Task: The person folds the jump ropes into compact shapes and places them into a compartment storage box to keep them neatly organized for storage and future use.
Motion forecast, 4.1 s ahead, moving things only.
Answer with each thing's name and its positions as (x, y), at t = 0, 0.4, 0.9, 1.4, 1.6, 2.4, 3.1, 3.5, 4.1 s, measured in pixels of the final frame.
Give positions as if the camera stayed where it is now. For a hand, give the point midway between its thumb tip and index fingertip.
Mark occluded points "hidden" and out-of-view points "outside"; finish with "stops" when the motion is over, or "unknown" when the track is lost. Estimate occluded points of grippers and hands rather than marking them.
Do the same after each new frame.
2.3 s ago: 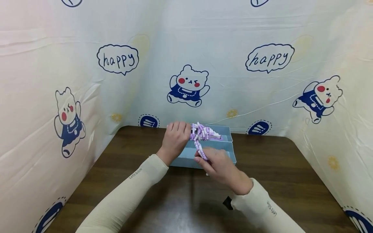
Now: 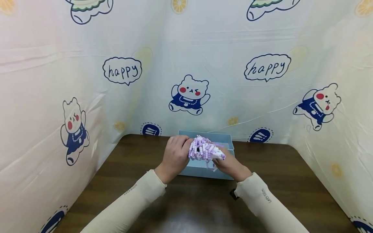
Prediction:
purple and white beaded jump rope: (202, 150) (201, 146) (194, 137) (187, 132) (188, 133) (189, 135) (191, 138) (193, 143) (199, 155)
left hand: (189, 143) (187, 141) (180, 132) (172, 128) (172, 128) (171, 132) (173, 135) (177, 140) (185, 151)
right hand: (198, 150) (189, 165) (186, 167) (190, 169) (194, 171) (200, 158) (204, 165) (201, 163) (202, 157)

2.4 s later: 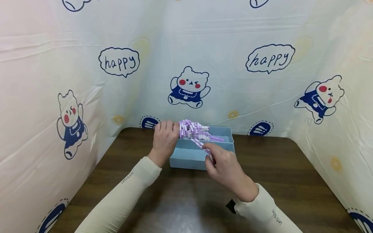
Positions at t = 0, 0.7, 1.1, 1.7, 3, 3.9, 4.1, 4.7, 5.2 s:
purple and white beaded jump rope: (189, 130) (190, 133) (193, 138) (198, 150) (201, 161) (200, 142) (199, 139) (195, 134) (201, 139)
left hand: (170, 126) (172, 130) (176, 134) (184, 145) (188, 151) (186, 139) (184, 137) (179, 134) (185, 139)
right hand: (200, 153) (203, 160) (201, 159) (201, 153) (211, 133) (202, 143) (201, 142) (194, 138) (201, 140)

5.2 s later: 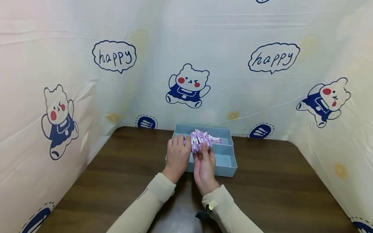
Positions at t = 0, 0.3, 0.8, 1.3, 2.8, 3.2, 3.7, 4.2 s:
purple and white beaded jump rope: (200, 141) (203, 140) (212, 134) (209, 136) (203, 144) (201, 153) (200, 157) (200, 157)
left hand: (183, 140) (186, 142) (167, 142) (162, 149) stops
right hand: (200, 142) (204, 139) (215, 132) (213, 134) (193, 137) (192, 146) (191, 153) (192, 152)

